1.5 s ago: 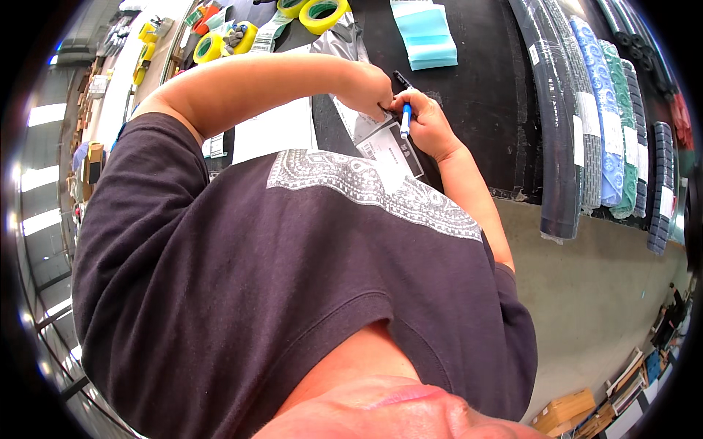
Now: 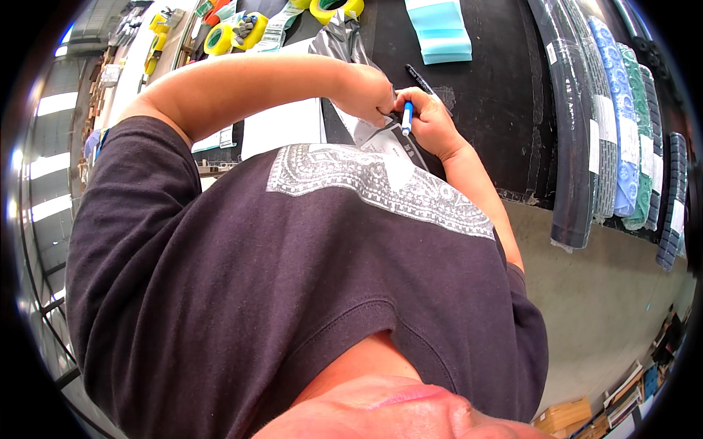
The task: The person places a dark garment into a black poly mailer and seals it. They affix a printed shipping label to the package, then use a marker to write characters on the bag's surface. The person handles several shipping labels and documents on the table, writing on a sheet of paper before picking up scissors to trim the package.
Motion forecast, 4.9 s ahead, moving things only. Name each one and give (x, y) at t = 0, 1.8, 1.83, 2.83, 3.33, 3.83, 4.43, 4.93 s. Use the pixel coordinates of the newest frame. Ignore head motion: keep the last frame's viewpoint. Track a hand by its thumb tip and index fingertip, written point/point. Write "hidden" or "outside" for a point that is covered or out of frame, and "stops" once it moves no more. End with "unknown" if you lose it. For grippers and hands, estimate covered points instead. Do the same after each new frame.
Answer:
dark gray poly mailer package: (371, 127) (423, 115) (427, 117) (408, 89) (407, 91) (410, 95) (412, 104) (406, 119)
blue and white pen: (408, 114) (432, 140) (432, 137) (438, 122) (429, 121) (425, 121) (426, 152) (422, 172)
left hand: (381, 127)/(365, 113) (444, 82)/(445, 75) (446, 78)/(449, 69) (383, 84)/(401, 74) (385, 101)/(399, 97) (398, 111)/(404, 107) (392, 112)/(391, 106) (363, 124)/(376, 118)
right hand: (403, 114)/(397, 104) (407, 135)/(438, 113) (409, 134)/(439, 112) (422, 129)/(433, 95) (409, 125)/(426, 94) (401, 120)/(429, 90) (436, 138)/(432, 134) (423, 162)/(425, 152)

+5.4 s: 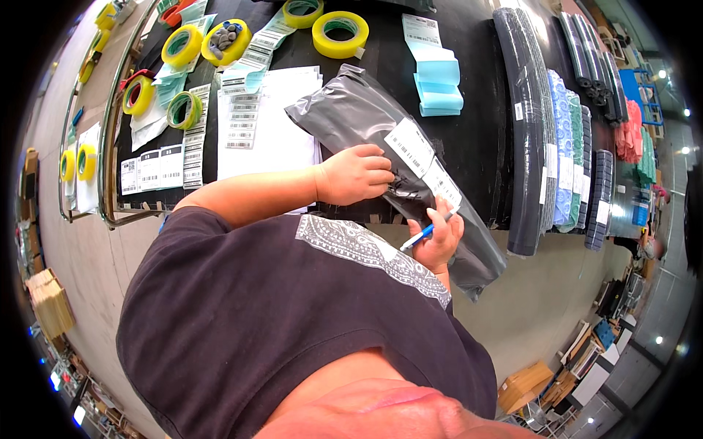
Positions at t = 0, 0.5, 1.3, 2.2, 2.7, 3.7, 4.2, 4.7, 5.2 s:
dark gray poly mailer package: (406, 173) (413, 173) (431, 168) (428, 152) (406, 127) (394, 119) (391, 123) (391, 124) (393, 132)
blue and white pen: (426, 232) (452, 206) hidden hidden (463, 171) (410, 158) (408, 160) (410, 168) (414, 173)
left hand: (371, 193)/(378, 186) (377, 179)/(388, 174) (401, 193)/(402, 187) (391, 211)/(395, 199) (408, 157)/(405, 154) (398, 142)/(407, 137) (400, 131)/(399, 130) (397, 126)/(396, 126) (388, 150)/(400, 143)
right hand: (410, 219)/(432, 209) (435, 195)/(459, 187) (483, 240)/(466, 229) (503, 181)/(483, 155) (458, 152)/(462, 150) (393, 140)/(417, 144) (391, 145)/(413, 145) (392, 154)/(413, 154) (385, 157)/(422, 157)

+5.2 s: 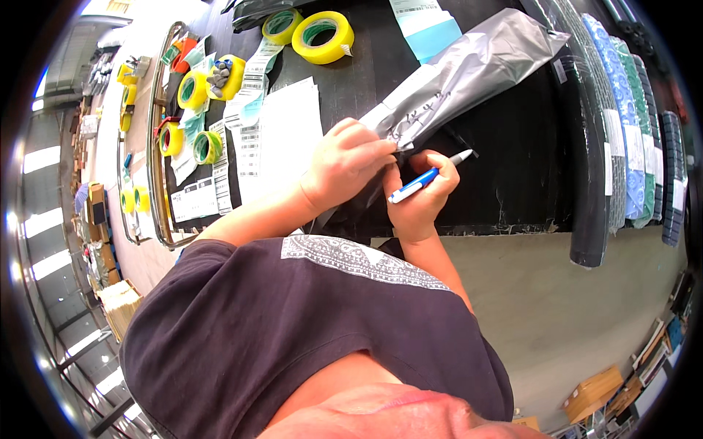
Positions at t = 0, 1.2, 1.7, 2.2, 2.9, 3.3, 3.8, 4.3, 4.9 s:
dark gray poly mailer package: (401, 130) (401, 144) (402, 117) (358, 164) (365, 162) stops
blue and white pen: (428, 177) (448, 119) (454, 97) (345, 86) (327, 97) (316, 105) stops
left hand: (383, 156)/(390, 146) (345, 236)/(336, 201) (333, 209)/(335, 190) (308, 234)/(313, 222) (177, 214)/(163, 197) (177, 210)/(166, 194) (166, 236)/(156, 225) (203, 314)/(205, 317) (178, 246)/(180, 240)
right hand: (387, 163)/(428, 157) (440, 137)/(426, 105) (455, 118)/(427, 73) (352, 84)/(336, 71) (256, 103)/(255, 79) (187, 187)/(177, 176) (158, 214)/(149, 201) (169, 214)/(161, 201) (212, 280)/(219, 276)

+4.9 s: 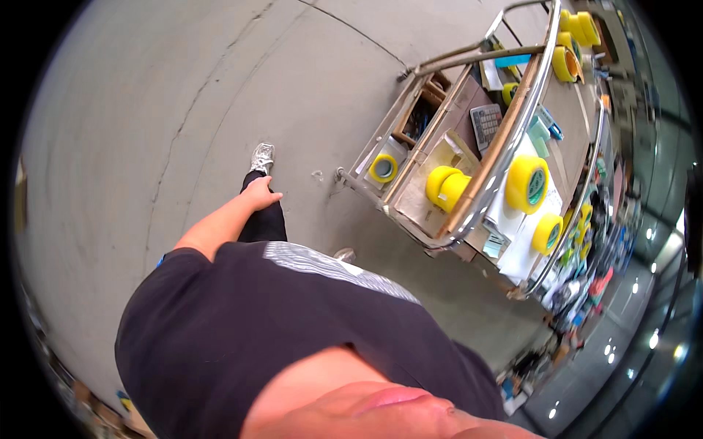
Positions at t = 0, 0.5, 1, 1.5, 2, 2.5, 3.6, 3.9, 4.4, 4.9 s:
large black scissors: hidden hidden hidden (426, 121) (313, 132) (451, 363) (535, 348) (551, 330) (558, 315) (559, 314)
left hand: (280, 196)/(268, 178) (236, 194)/(226, 175) (249, 154)/(250, 135) (263, 148)/(262, 133) (315, 112)/(302, 134) (440, 378)/(452, 368) (573, 281)/(571, 275) (553, 299)/(559, 296) (559, 305)/(560, 304) (558, 302)/(562, 301)
right hand: (358, 291)/(365, 284) (372, 151)/(378, 154) (421, 115)/(423, 118) (438, 116)/(438, 124) (301, 147)/(309, 127) (411, 363)/(421, 374) (532, 350)/(536, 344) (548, 335)/(550, 326) (558, 321)/(555, 311) (559, 319)/(555, 312)

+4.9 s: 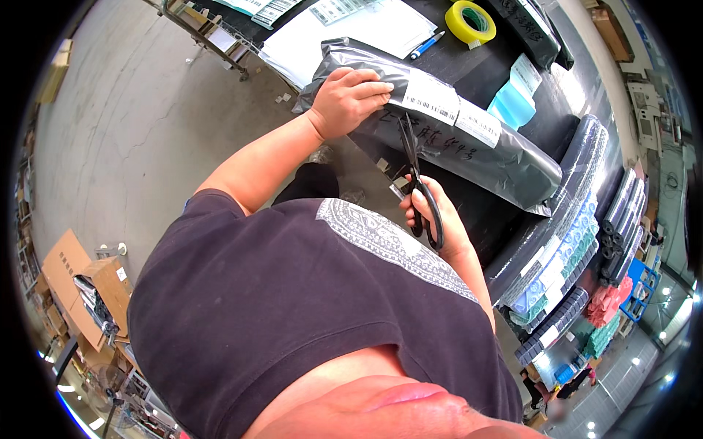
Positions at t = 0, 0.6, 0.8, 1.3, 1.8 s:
dark gray poly mailer package: (434, 123) (427, 115) (424, 115) (418, 114) (415, 117)
large black scissors: (417, 181) (404, 183) (406, 185) (396, 187) (393, 196)
left hand: (378, 106)/(386, 96) (381, 118)/(386, 114) unknown
right hand: (412, 191)/(408, 180) (394, 196)/(398, 188) (395, 196)/(399, 191) (383, 195)/(388, 190) (374, 208)/(383, 200)

